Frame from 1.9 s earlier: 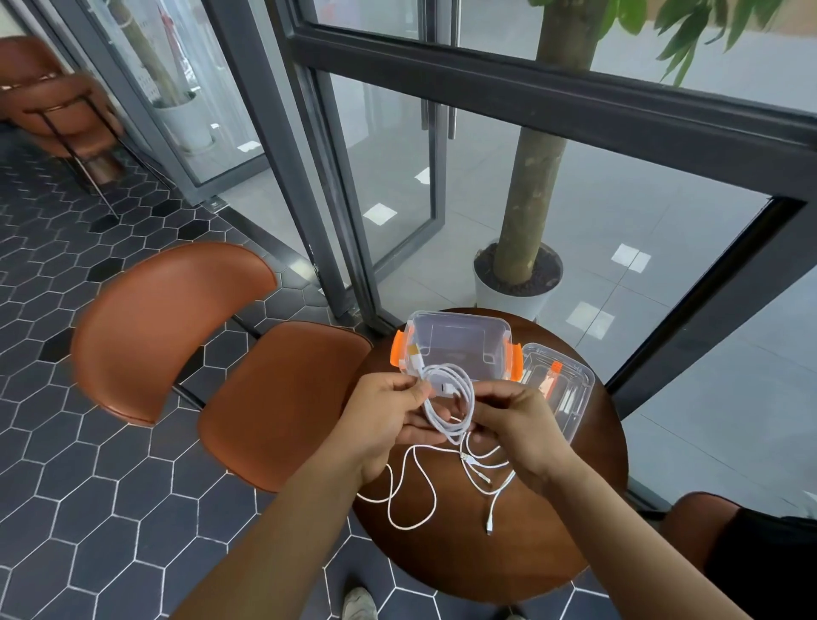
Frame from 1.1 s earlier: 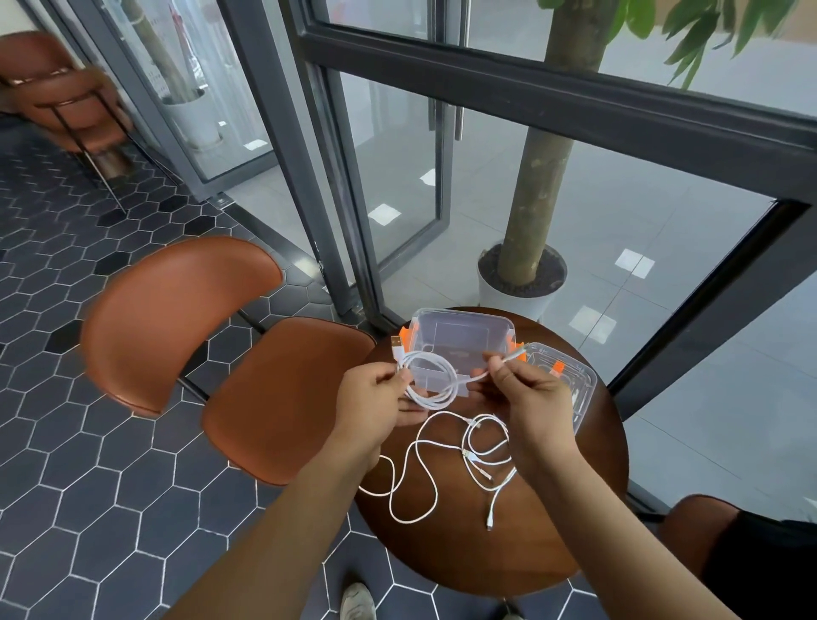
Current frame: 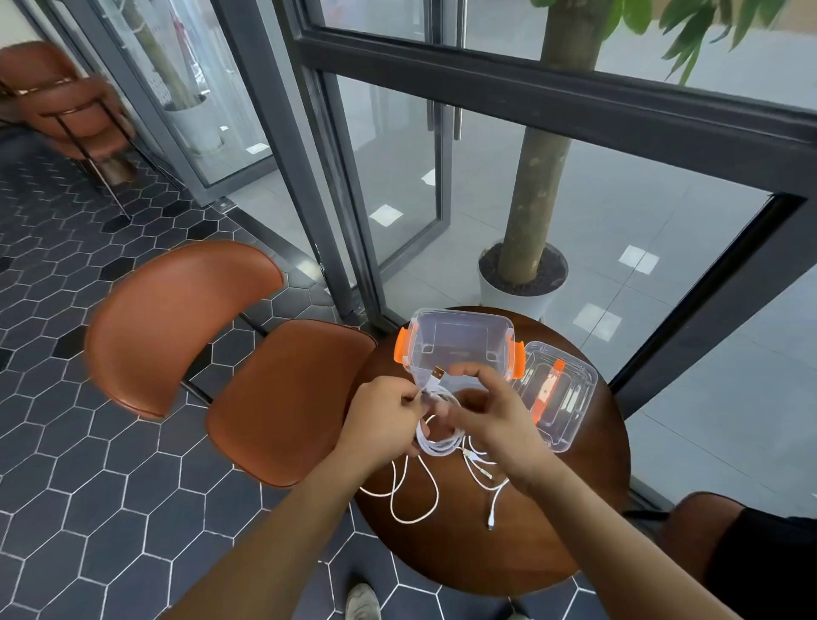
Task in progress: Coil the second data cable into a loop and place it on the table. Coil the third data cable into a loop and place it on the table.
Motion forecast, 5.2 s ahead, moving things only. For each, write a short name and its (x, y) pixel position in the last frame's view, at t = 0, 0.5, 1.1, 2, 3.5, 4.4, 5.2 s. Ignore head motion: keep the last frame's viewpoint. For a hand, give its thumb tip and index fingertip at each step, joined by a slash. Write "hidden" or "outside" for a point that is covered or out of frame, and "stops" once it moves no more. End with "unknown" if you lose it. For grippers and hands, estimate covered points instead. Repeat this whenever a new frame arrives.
white data cable: (438, 423) (437, 435) (421, 448) (380, 432) (415, 419) stops
white data cable: (485, 470) (485, 470) (485, 470) (485, 470) (485, 470) (485, 470) (498, 370)
left hand: (426, 397)/(426, 419) (427, 417)/(437, 429) (403, 448)/(407, 436) (361, 429)/(368, 419) (405, 430)/(411, 416) (434, 474)/(438, 475) (486, 499)/(481, 489)
right hand: (441, 402)/(446, 375) (440, 413)/(434, 408) (428, 433)/(425, 435) (389, 422)/(381, 418) (455, 418)/(449, 413) (487, 495)/(487, 484) (542, 426)/(543, 429)

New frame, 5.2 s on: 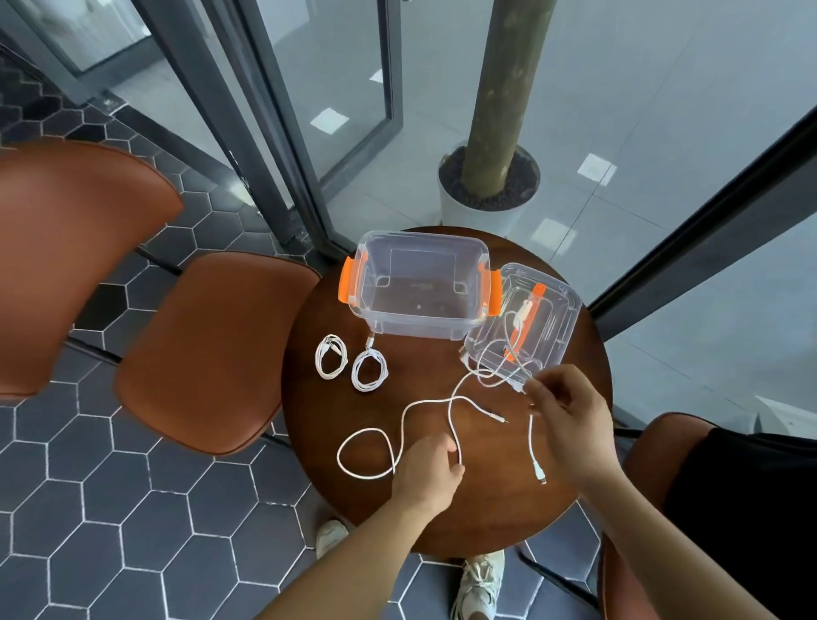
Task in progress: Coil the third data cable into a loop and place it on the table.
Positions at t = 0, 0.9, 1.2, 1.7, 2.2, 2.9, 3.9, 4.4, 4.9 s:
white data cable: (507, 363) (462, 418) (424, 399) (324, 380) (325, 385) (354, 434) (337, 441) (348, 490) (357, 478)
left hand: (458, 460)/(453, 446) (340, 333)/(361, 330) (228, 324)/(264, 321) (238, 309)/(287, 314) (245, 315)/(293, 321) (367, 392)/(400, 435) (275, 387)/(307, 398) (368, 472)/(378, 518) (332, 439)/(371, 440)
right hand: (529, 382)/(531, 386) (529, 448)/(528, 450) (515, 420)/(511, 429) (322, 413)/(303, 373) (356, 399)/(357, 407) (411, 418)/(435, 433) (375, 485)/(398, 513) (375, 428)/(384, 441) (360, 477)/(358, 467)

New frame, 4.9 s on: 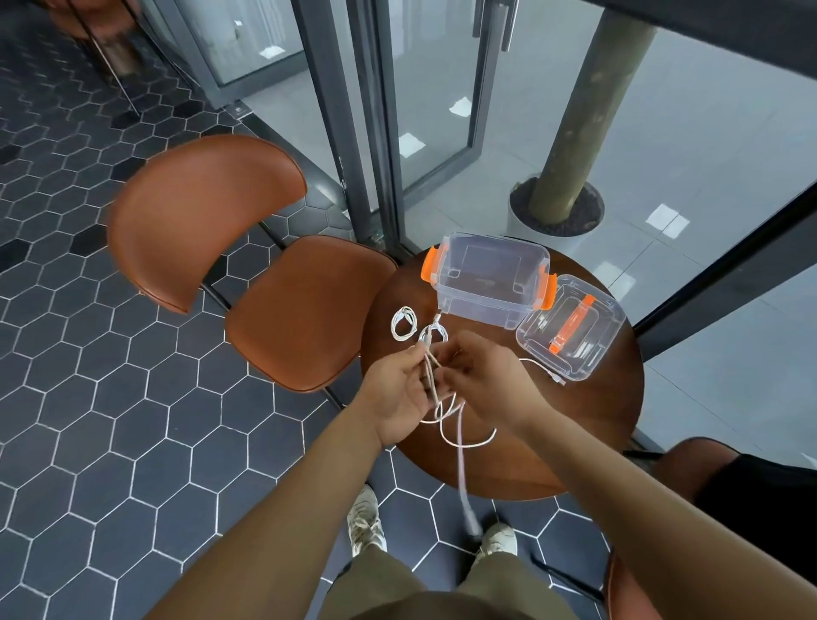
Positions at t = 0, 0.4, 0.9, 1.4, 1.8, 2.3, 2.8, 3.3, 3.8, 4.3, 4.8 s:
white data cable: (434, 384) (416, 341) (410, 345) (404, 325) (402, 322) (401, 355) (405, 369) (403, 342) (407, 325) (421, 347) (403, 348)
left hand: (425, 348)/(452, 353) (381, 304)/(401, 307) (305, 271)/(318, 273) (380, 282)/(408, 289) (372, 274)/(406, 276) (365, 293)/(385, 307) (430, 341)/(431, 374) (390, 307)/(418, 311) (392, 286)/(403, 291) (438, 332)/(445, 352) (413, 326)/(430, 333)
right hand: (442, 373)/(443, 365) (484, 382)/(484, 387) (505, 402)/(509, 413) (440, 370)/(425, 371) (418, 356)/(418, 358) (446, 358)/(442, 361) (425, 311)/(427, 311) (413, 328)/(412, 315) (439, 356)/(435, 366) (445, 305)/(445, 304) (424, 314)/(427, 324)

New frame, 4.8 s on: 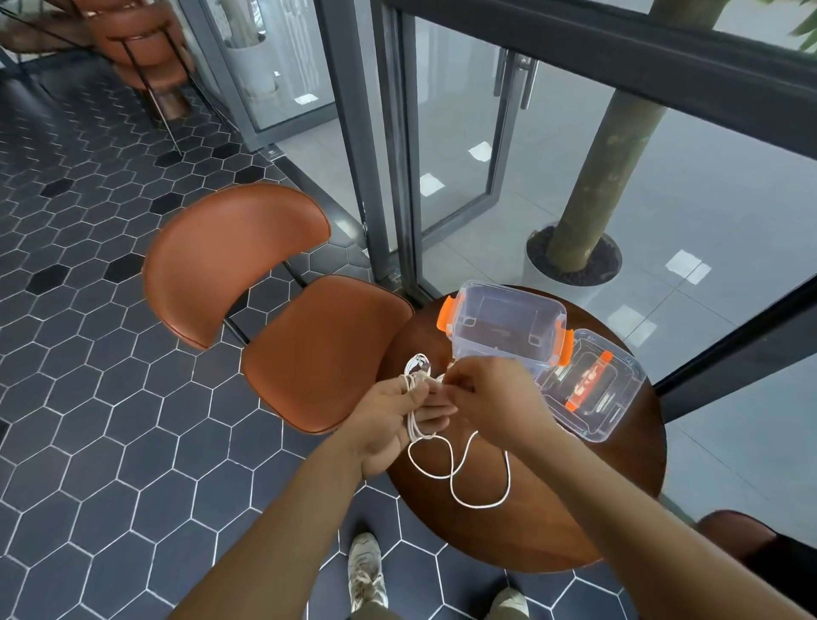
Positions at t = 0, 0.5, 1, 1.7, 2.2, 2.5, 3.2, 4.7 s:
white data cable: (416, 409) (436, 390) (438, 383) (467, 381) (468, 377) (475, 376) (478, 401) (469, 410)
left hand: (427, 386)/(445, 394) (428, 355)/(448, 368) (441, 380)/(425, 391) (457, 370)/(467, 386) (453, 375)/(460, 379) (459, 374)/(466, 376) (464, 392)/(471, 396) (462, 400)/(466, 405)
right hand: (439, 377)/(442, 385) (464, 402)/(451, 399) (470, 395)/(459, 406) (477, 401)/(486, 401) (504, 395)/(518, 399) (504, 400)/(516, 394) (487, 419)/(477, 393) (486, 396)/(468, 407)

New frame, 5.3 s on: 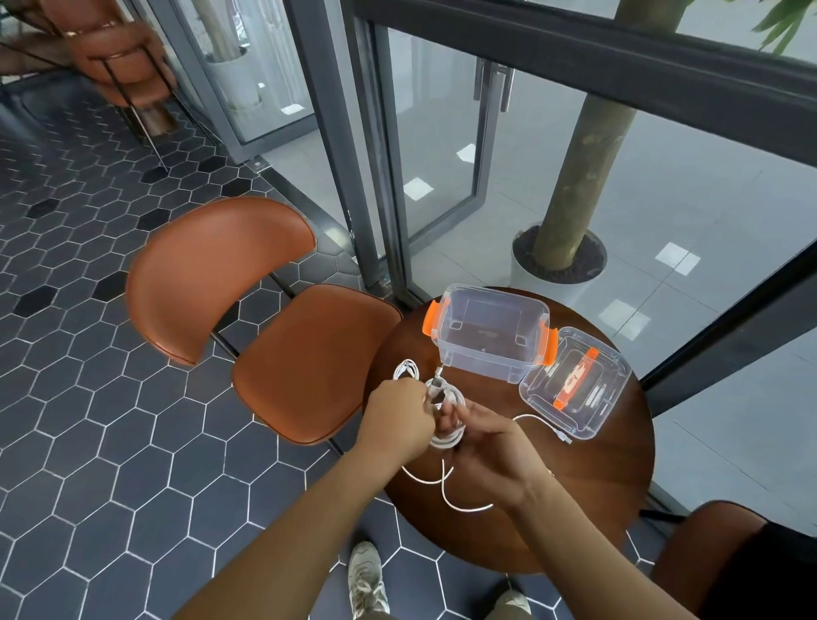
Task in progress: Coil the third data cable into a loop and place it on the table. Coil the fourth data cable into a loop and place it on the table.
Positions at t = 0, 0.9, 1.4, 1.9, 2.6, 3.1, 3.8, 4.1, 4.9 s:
white data cable: (447, 414) (460, 414) (458, 418) (430, 426) (386, 419) stops
left hand: (429, 400)/(425, 417) (445, 390)/(457, 403) (449, 408)/(455, 405) (415, 426)/(417, 412) (367, 424)/(376, 409) (375, 423)/(380, 408) (378, 421)/(378, 402) (401, 447)/(408, 434) (462, 451)/(466, 428)
right hand: (445, 415)/(431, 402) (464, 401)/(468, 385) (459, 407)/(461, 394) (443, 419)/(439, 409) (401, 411)/(393, 407) (407, 412)/(398, 412) (411, 413)/(405, 406) (452, 437)/(444, 430) (502, 441)/(516, 444)

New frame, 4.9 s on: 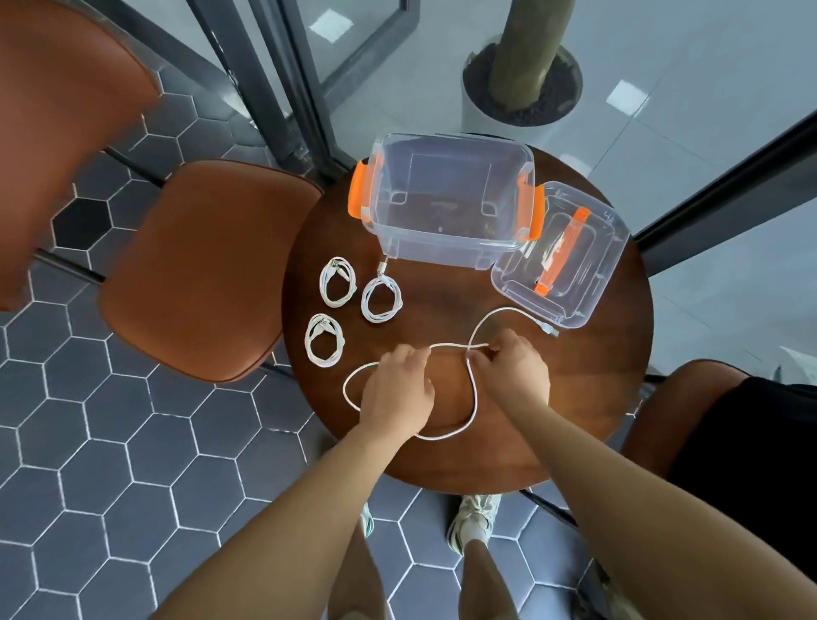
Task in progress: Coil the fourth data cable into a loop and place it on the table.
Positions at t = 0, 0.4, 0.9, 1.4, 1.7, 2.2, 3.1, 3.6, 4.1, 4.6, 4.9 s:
white data cable: (462, 371) (460, 369) (459, 431) (480, 390) (499, 356) (507, 389) (474, 361) (479, 347) (418, 344) (433, 356) (417, 360)
left hand: (426, 372)/(427, 342) (434, 366)/(442, 348) (455, 298)/(479, 320) (389, 207)/(432, 233) (472, 325)/(477, 381) (464, 314)/(498, 344) (258, 120)/(289, 127) (336, 179)/(398, 217) (299, 152)/(392, 206) (415, 214)/(451, 294) (441, 298)/(452, 363)
right hand: (475, 350)/(493, 350) (492, 340)/(495, 349) (462, 372)/(471, 356) (477, 383)/(512, 422) (534, 325)/(540, 349) (493, 316)/(496, 353) (551, 353)/(550, 370) (479, 321)/(511, 337) (427, 332)/(405, 354) (483, 308)/(486, 310) (444, 257)/(450, 285)

